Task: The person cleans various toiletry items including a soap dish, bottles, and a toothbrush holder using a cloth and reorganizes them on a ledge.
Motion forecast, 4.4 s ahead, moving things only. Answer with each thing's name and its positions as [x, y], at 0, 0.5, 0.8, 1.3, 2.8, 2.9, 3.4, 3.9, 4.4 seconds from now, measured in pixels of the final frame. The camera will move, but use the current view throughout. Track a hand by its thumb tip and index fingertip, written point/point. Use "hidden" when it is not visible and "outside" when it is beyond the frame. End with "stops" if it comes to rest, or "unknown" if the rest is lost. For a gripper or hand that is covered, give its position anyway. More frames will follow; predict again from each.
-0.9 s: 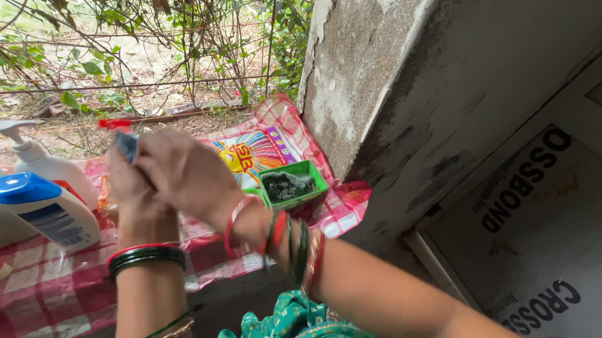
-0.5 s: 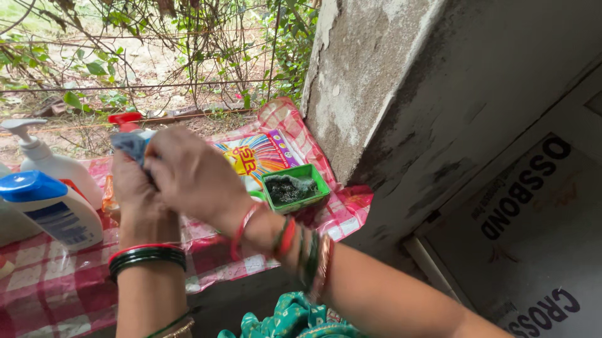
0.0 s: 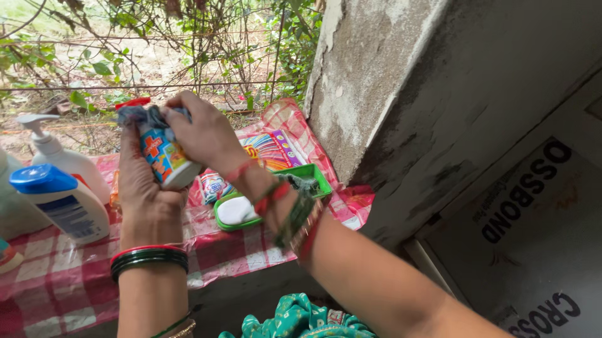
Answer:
small white bottle with red nozzle and blue label: [162, 150] [166, 148] [143, 148] [166, 150] [169, 152] [164, 152] [159, 162] [179, 161] [168, 148]
blue-grey cleaning cloth: [147, 116] [143, 116] [128, 154] [154, 125] [168, 145] [166, 145] [175, 149] [171, 124] [171, 145]
left hand: [125, 121]/[148, 118] [128, 127]/[155, 112] [111, 134]/[137, 140] [132, 123]/[152, 121] [143, 143]/[165, 145] [142, 145]/[163, 143] [139, 139]/[158, 132] [147, 140]/[176, 127] [147, 141]/[167, 131]
right hand: [159, 114]/[166, 109] [133, 117]/[151, 100] [149, 162]/[157, 150] [167, 136]/[164, 114] [161, 176]/[151, 164] [162, 176]/[151, 164] [166, 153]/[165, 141] [171, 122]/[171, 113] [164, 150]/[161, 135]

